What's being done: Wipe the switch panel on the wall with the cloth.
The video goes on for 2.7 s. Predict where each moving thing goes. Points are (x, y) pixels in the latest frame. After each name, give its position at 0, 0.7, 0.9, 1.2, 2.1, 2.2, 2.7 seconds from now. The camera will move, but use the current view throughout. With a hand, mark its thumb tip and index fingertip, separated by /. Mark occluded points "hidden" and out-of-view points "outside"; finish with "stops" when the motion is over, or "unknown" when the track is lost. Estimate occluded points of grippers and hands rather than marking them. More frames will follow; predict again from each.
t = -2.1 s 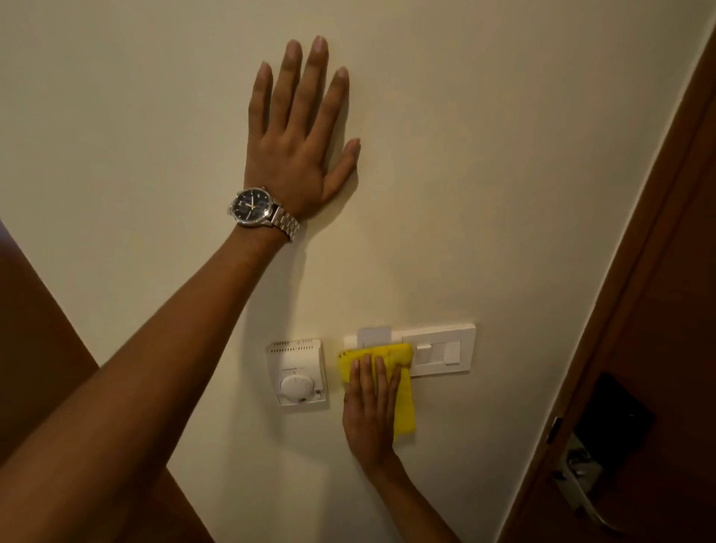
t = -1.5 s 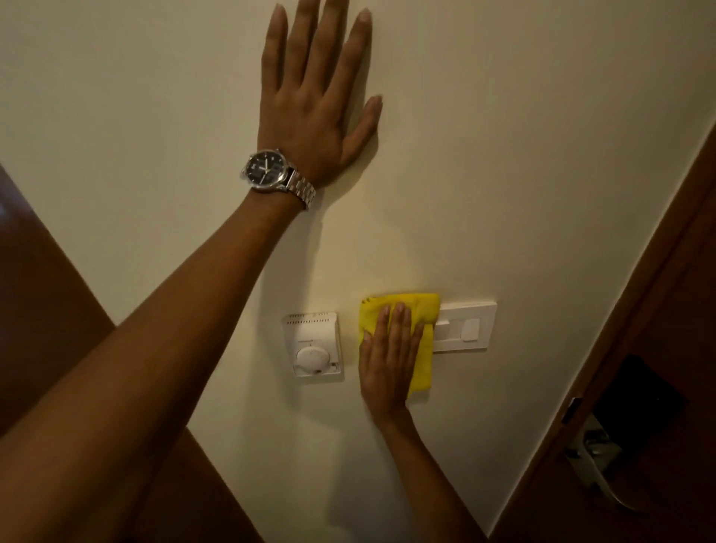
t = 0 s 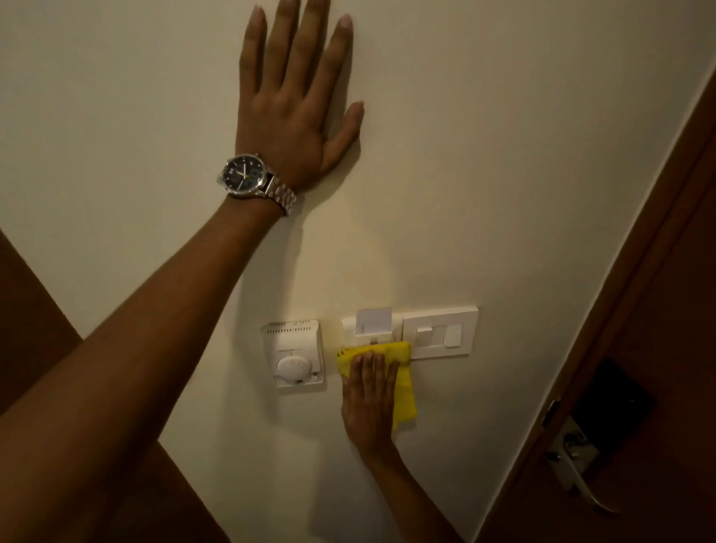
yellow cloth: (379, 381) (388, 386) (376, 370) (379, 382) (381, 375) (382, 375) (385, 362)
left hand: (351, 86)/(322, 10) (353, 87)/(322, 24) (354, 92)/(320, 47) (353, 92)/(318, 47) (354, 94)/(320, 44) (353, 92)/(321, 30) (352, 91)/(320, 43)
right hand: (350, 373)/(370, 345) (360, 380)/(382, 355) (346, 361)/(370, 336) (349, 370)/(371, 347) (360, 367)/(376, 345) (358, 366)/(370, 345) (356, 348)/(380, 324)

